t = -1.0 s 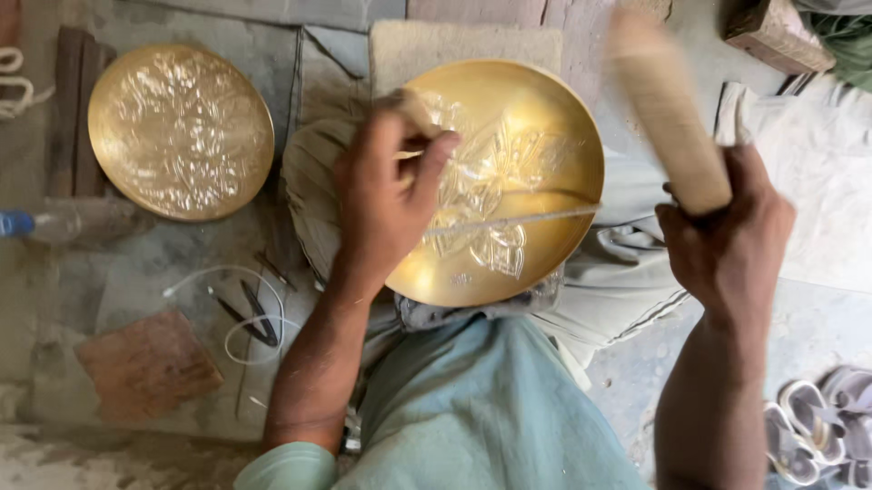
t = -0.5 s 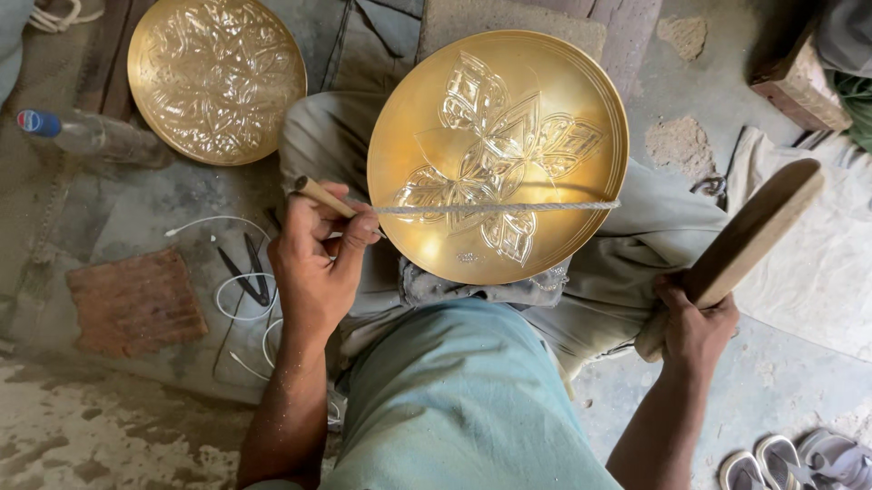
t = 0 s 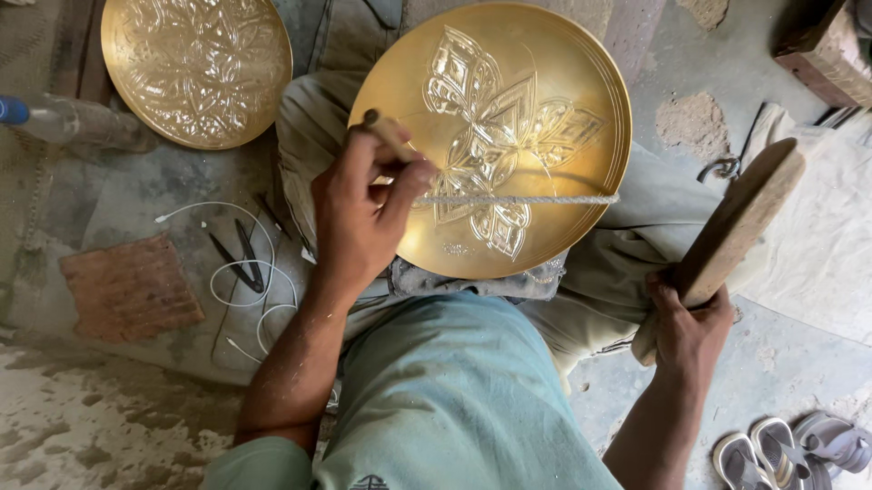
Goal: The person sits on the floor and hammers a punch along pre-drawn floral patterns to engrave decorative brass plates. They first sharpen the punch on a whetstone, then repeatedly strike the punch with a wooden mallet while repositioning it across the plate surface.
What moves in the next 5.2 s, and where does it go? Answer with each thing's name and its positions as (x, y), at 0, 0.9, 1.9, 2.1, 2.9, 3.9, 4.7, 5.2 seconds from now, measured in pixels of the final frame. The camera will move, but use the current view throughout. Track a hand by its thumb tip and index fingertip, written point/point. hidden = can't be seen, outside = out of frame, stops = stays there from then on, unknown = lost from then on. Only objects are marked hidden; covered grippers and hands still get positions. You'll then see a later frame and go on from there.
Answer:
engraving punch with wooden handle: (396, 143) (492, 72) (498, 81) (496, 72) (490, 72) (488, 86) (542, 104) (576, 116)
wooden mallet stick: (725, 245) (616, 8) (569, 32) (568, 21) (571, 10) (559, 27) (576, 62) (713, 222)
left hand: (424, 166)/(403, 147) (514, 88)/(491, 53) (514, 88)/(492, 76) (514, 86)/(486, 84) (511, 88)/(489, 67) (509, 94)/(486, 96) (495, 103)/(471, 95) (547, 125)/(599, 93)
right hand: (657, 277)/(671, 270) (679, 54)/outside (702, 76)/outside (688, 63)/outside (675, 49)/outside (676, 73)/outside (689, 113)/(669, 48) (631, 264)/(671, 246)

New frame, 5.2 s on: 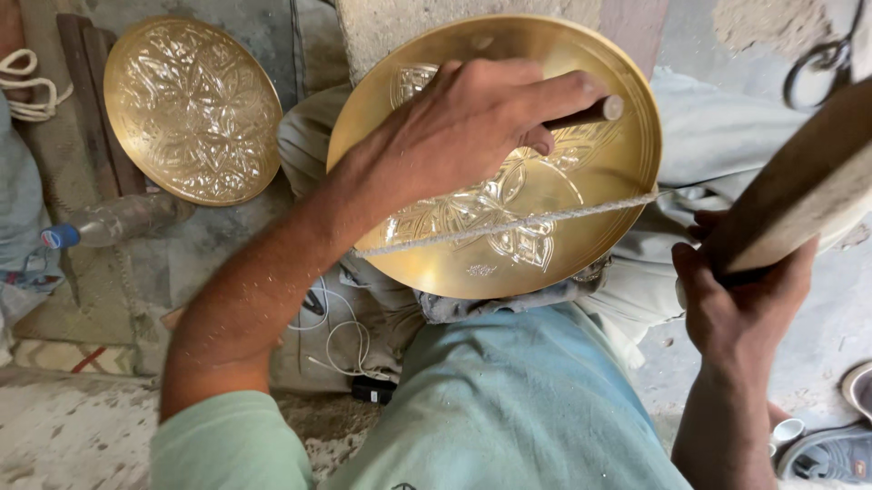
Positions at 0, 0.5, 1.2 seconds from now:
engraving punch with wooden handle: (578, 116) (608, 141) (616, 138)
wooden mallet stick: (797, 184) (765, 201) (748, 249)
left hand: (545, 130)/(599, 85) (568, 134)/(619, 113) (579, 125)/(610, 114)
right hand: (689, 250)/(742, 218) (696, 270)/(776, 216) (699, 260)/(749, 219)

